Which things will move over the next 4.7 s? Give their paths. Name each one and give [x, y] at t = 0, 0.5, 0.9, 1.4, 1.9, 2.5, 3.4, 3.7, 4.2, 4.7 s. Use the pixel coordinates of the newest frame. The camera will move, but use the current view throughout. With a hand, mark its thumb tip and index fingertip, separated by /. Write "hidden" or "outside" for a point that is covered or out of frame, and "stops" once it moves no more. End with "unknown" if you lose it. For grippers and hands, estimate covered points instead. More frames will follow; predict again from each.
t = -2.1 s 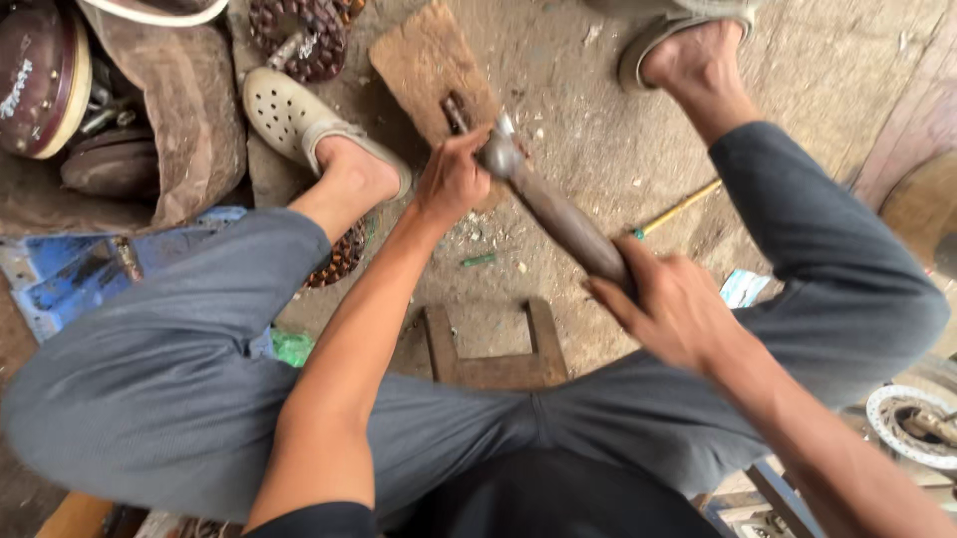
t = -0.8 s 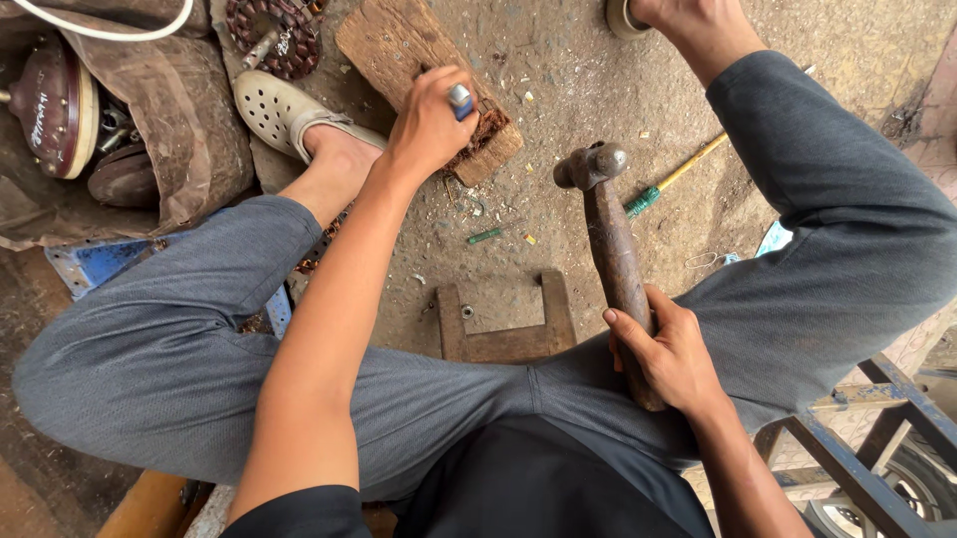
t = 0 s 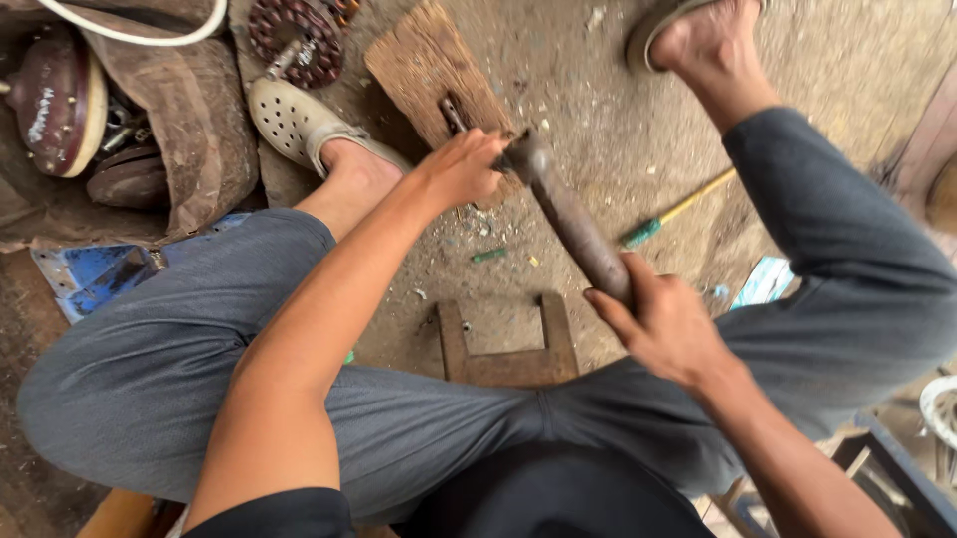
ball-peen hammer with wooden handle: [576, 227] [645, 201] [600, 210] [593, 213] [569, 229] [568, 231] [674, 278] [747, 372] [792, 380] [795, 373]
chisel with blue grip: [500, 146] [511, 157] [509, 156] [508, 152] hidden hidden [501, 150] [483, 140] [473, 132] [471, 103]
left hand: [485, 165]/[522, 146] [500, 163]/[528, 149] [497, 159]/[518, 157] [511, 176]/[522, 148] [520, 169]/[519, 166] [531, 161]/[534, 135] [514, 159]/[518, 142] [502, 149]/[481, 160] [493, 148]/[473, 146] [516, 103]/[510, 116]
right hand: [594, 298]/[613, 273] [624, 281]/[624, 244] [622, 285]/[641, 257] [606, 288]/[627, 262] [599, 301]/[628, 284] [590, 305]/[613, 278] [660, 324]/[666, 335] [725, 416]/[717, 429] [771, 426]/[747, 417] [777, 416]/[751, 408]

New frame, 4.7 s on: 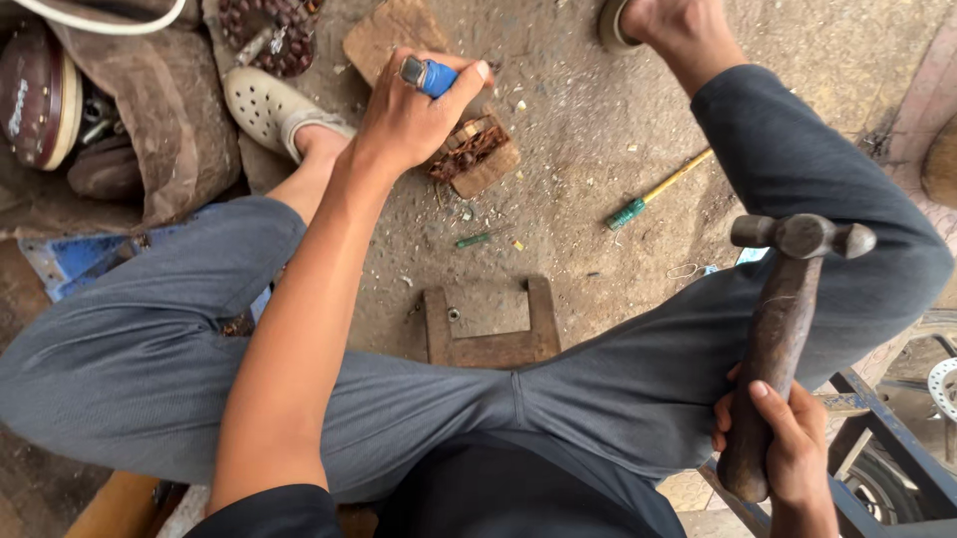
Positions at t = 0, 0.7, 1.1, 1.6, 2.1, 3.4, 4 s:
ball-peen hammer with wooden handle: [778, 341] [792, 345] [781, 357] [633, 271] [574, 244] [576, 216] [738, 300]
chisel with blue grip: [435, 79] [449, 151] [480, 171] [486, 152] [488, 158] [482, 136] [392, 118]
left hand: [479, 76]/[478, 91] [476, 127]/[472, 113] [482, 145]/[477, 120] [480, 140]/[467, 100] [485, 144]/[470, 103] [482, 138]/[465, 101] [421, 88]/[436, 101]
right hand: [759, 384]/[736, 379] [784, 396]/[753, 389] [776, 403]/[746, 393] [629, 337]/[650, 326] [559, 292]/[587, 275] [573, 279]/[588, 276] [723, 340]/[699, 340]

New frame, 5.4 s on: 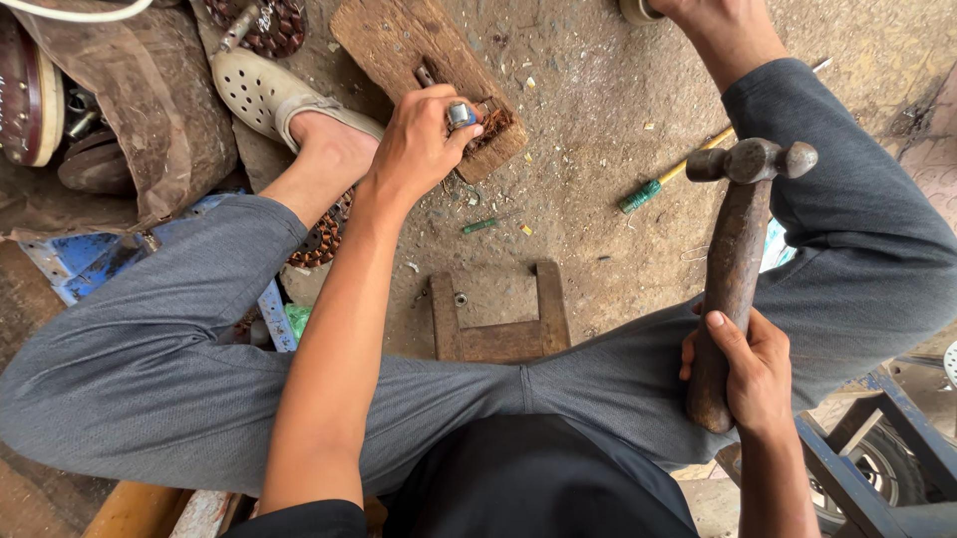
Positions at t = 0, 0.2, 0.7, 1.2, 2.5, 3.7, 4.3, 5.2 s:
ball-peen hammer with wooden handle: [734, 269] [732, 268] [596, 225] [558, 205] [657, 250] [605, 234] [629, 218] [614, 221]
chisel with blue grip: [462, 117] [459, 118] [482, 132] hidden [448, 103] [491, 129] stops
left hand: [478, 131]/[470, 119] [476, 127]/[466, 120] [470, 138]/[482, 124] [487, 123]/[496, 105] [465, 117]/[447, 107] [475, 150]/[506, 115] [487, 147]/[507, 122] [493, 142]/[503, 128]
right hand: [714, 312]/[700, 319] [712, 311]/[701, 320] [596, 305]/[618, 276] [575, 272]/[608, 249] [639, 294]/[643, 302] [611, 294]/[632, 267] [602, 277]/[612, 273] [589, 260]/[608, 249]

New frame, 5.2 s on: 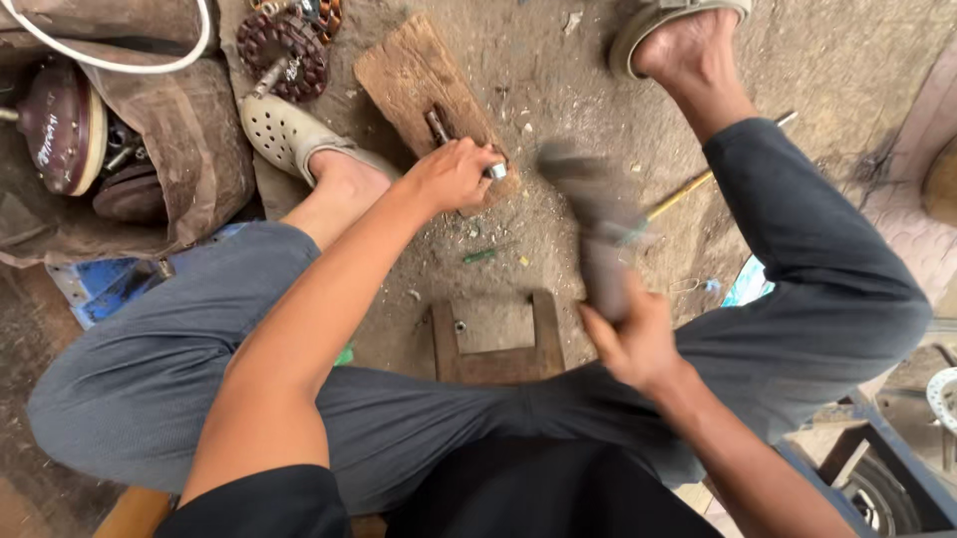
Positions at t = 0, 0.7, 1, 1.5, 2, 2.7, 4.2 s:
ball-peen hammer with wooden handle: [601, 254] [836, 371] [816, 360] [809, 360] [807, 367] [815, 362] [876, 337]
chisel with blue grip: [493, 170] [490, 134] [452, 125] [403, 149] [455, 183] [421, 195] [471, 188]
copper-wound stator with shaft: [458, 152] [458, 152] [458, 152] [458, 152] [458, 152] [469, 176] [479, 173]
left hand: [492, 181]/[501, 168] [489, 148]/[480, 150] [476, 126]/[463, 126] [424, 135]/[424, 152] [454, 192]/[445, 173] [445, 203]/[442, 180] [478, 194]/[467, 180]
right hand: [579, 288]/[596, 279] [795, 415]/[774, 403] [790, 412]/[763, 395] [802, 441]/[761, 412] [795, 453]/[757, 422] [808, 444]/[768, 413] [871, 410]/[832, 390]

